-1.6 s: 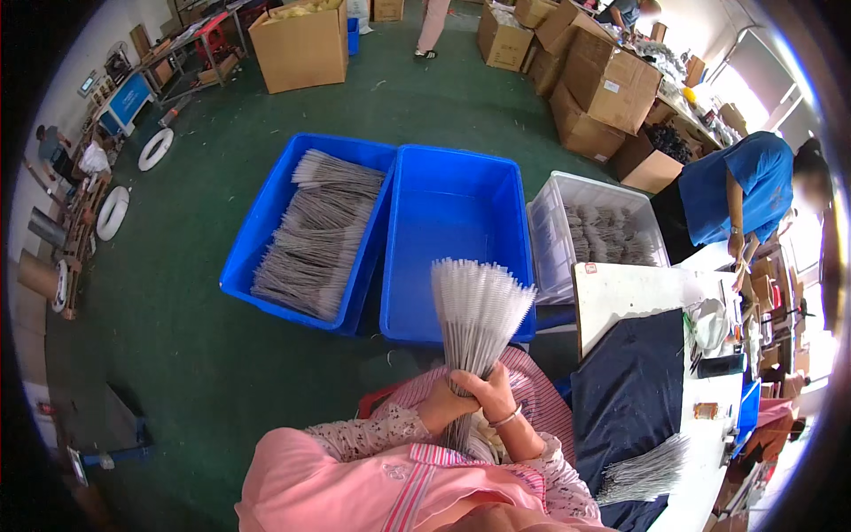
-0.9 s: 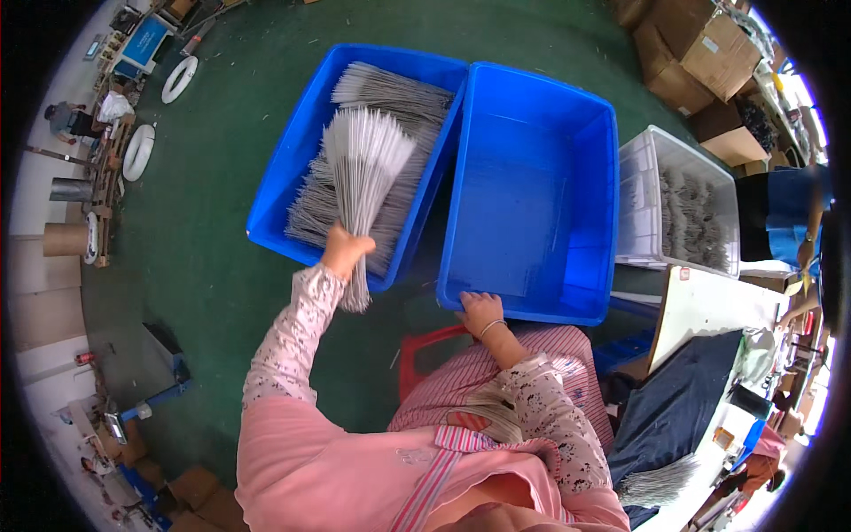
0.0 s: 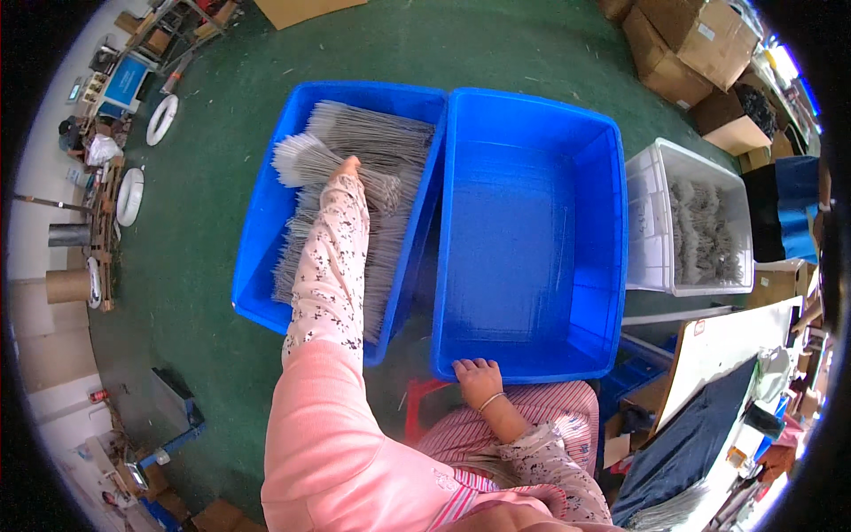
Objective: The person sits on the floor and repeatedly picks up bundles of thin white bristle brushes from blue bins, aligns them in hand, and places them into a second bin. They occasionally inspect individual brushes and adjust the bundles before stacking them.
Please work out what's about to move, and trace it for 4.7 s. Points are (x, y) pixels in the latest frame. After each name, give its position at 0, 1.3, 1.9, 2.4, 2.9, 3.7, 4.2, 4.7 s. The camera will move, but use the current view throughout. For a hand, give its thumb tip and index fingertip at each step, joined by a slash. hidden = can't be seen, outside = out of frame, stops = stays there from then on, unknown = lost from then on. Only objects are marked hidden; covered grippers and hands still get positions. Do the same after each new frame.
bundle of white bristle brushes: (335, 169) (337, 157) (368, 193) stops
left hand: (364, 179)/(348, 160) (386, 152)/(345, 142) (379, 228)/(376, 226) (691, 379)/(692, 355) (671, 502)/(669, 496) (678, 483)/(677, 482) (681, 485)/(680, 482) (675, 492)/(676, 492)
right hand: (463, 377)/(457, 364) (450, 364)/(449, 360) (453, 358)/(462, 340) (658, 502)/(659, 505) (659, 509)/(668, 508) (661, 513)/(669, 514) (665, 506)/(672, 509) (662, 497)/(670, 495)

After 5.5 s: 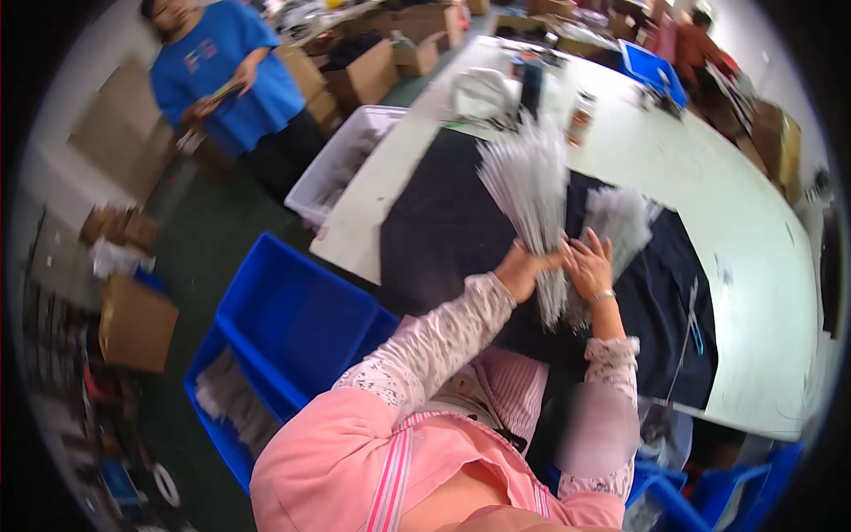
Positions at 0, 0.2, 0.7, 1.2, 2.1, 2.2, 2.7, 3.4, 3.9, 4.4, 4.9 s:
bundle of white bristle brushes: (536, 219) (528, 256) (442, 241) (462, 274) (509, 193) (507, 202) (492, 261) (460, 308) (450, 310) (446, 324) (446, 326)
left hand: (565, 251)/(563, 240) (557, 296)/(559, 292) (482, 270)/(480, 257) (515, 305)/(521, 288) (530, 190)/(519, 158) (530, 185)/(519, 159) (509, 289)/(499, 274) (426, 406)/(455, 394) (460, 377)/(466, 357) (442, 371)/(457, 355) (438, 363)/(457, 357)
right hand: (570, 260)/(569, 249) (577, 262)/(575, 249) (477, 341)/(489, 313) (517, 346)/(526, 333) (442, 167)/(452, 140) (435, 171)/(448, 140) (542, 215)/(518, 227) (440, 320)/(441, 304) (425, 336)/(427, 323) (462, 321)/(459, 323) (455, 328)/(462, 316)

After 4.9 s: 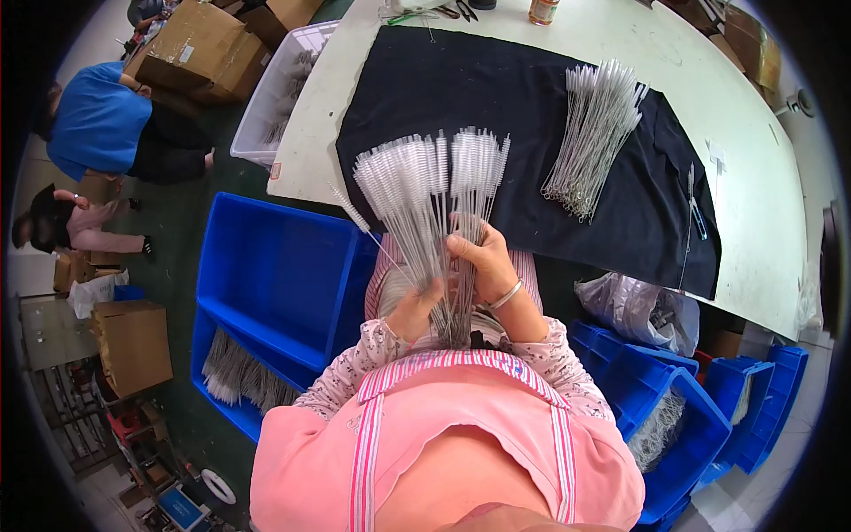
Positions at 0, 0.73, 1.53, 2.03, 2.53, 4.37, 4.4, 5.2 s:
bundle of white bristle brushes: (439, 237) (444, 238) (465, 251) (465, 245) (455, 242) (451, 240) (450, 240) (486, 225)
left hand: (439, 281)/(457, 267) (444, 278)/(458, 263) (473, 314)/(490, 304) (462, 302)/(486, 280) (458, 293)/(473, 272) (440, 289)/(456, 275) (433, 286)/(456, 274) (488, 305)/(503, 302)
right hand: (451, 237)/(455, 222) (450, 242)/(458, 218) (462, 152)/(453, 138) (537, 67)/(525, 83) (473, 247)/(481, 219) (492, 244)/(470, 221) (493, 243)/(470, 220) (484, 252)/(450, 234)

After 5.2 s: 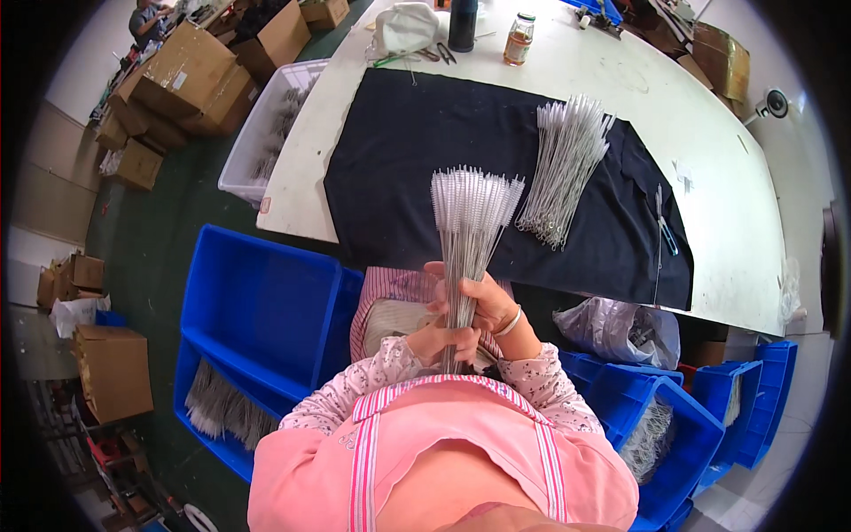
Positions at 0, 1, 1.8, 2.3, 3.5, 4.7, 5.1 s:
bundle of white bristle brushes: (467, 253) (384, 120) stops
bundle of white bristle brushes: hidden hidden hidden (543, 158) (536, 169) (497, 140) (481, 194)
loose bunch of white bristle brushes: (564, 173) (564, 173) (562, 164) (582, 174) (579, 189) (599, 187) (598, 187)
left hand: (470, 330)/(484, 328) (430, 169)/(401, 137) (557, 164)/(549, 173) (561, 158)/(561, 167) (550, 175)/(549, 173) (516, 138)/(514, 144) (501, 199)/(503, 192)
right hand: (465, 280)/(433, 266) (568, 180)/(583, 188) (562, 158)/(555, 159) (571, 163)/(565, 163) (561, 180)/(560, 178) (586, 180)/(600, 178) (563, 187)/(593, 168)

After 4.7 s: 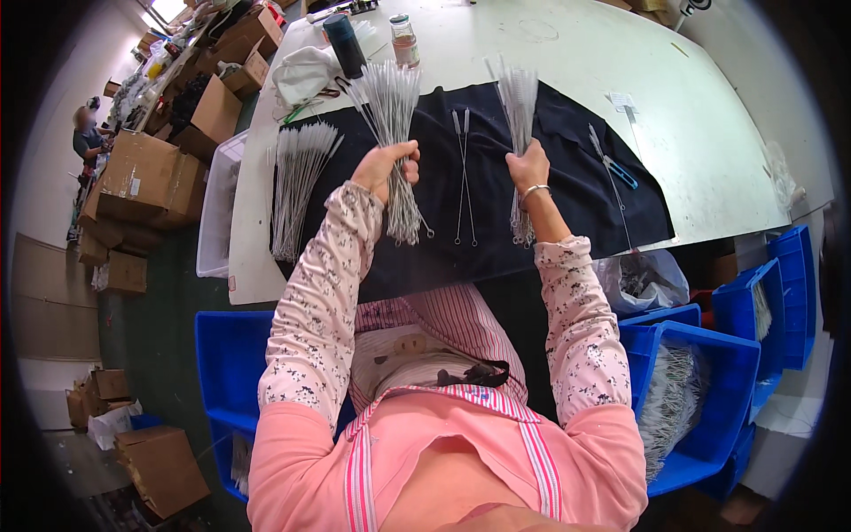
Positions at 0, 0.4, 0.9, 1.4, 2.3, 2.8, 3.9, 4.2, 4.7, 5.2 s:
bundle of white bristle brushes: (395, 153) (392, 212) (395, 287) (310, 238) (330, 186) (353, 195) (355, 212) (315, 229) (385, 255) (383, 273)
loose bunch of white bristle brushes: (521, 153) (515, 155) (504, 166) (504, 166) (510, 156) (496, 161) stops
left hand: (413, 143)/(413, 149) (410, 210)/(414, 201) (387, 269)/(405, 292) (358, 248)/(344, 225) (330, 134)/(326, 123) (366, 134)/(365, 120) (361, 173)/(373, 164) (338, 224)/(330, 203) (421, 366)/(428, 361) (393, 351)/(383, 330)
right hand: (511, 151)/(527, 143) (489, 168)/(512, 136) (396, 271)/(383, 257) (335, 262)/(328, 228) (507, 136)/(514, 135) (251, 165)/(235, 135) (273, 200)/(279, 178) (365, 141)/(360, 147) (387, 229)/(359, 247) (367, 297)/(368, 285)

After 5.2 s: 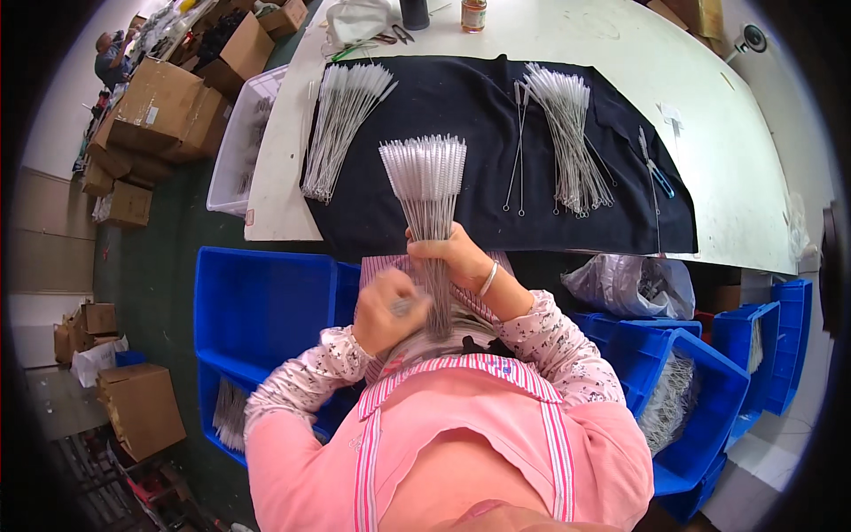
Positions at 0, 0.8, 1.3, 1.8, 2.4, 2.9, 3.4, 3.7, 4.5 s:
bundle of white bristle brushes: (429, 226) (426, 246) (422, 242) (427, 245) (433, 244) (434, 242) (438, 242) (444, 238) (445, 220)
left hand: (424, 310)/(420, 286) (445, 285)/(449, 266) (428, 274)/(438, 263) (427, 270)/(430, 256) (427, 271)/(432, 258) (435, 272)/(433, 260) (411, 265)/(434, 263) (434, 271)/(439, 259) (470, 287)/(441, 253)
right hand: (410, 249)/(410, 236) (446, 235)/(437, 233) (434, 240)/(438, 233) (438, 239)/(438, 241) (442, 240)/(442, 241) (446, 241)/(444, 240) (447, 247)/(443, 240) (448, 248)/(448, 243) (406, 224)/(422, 215)

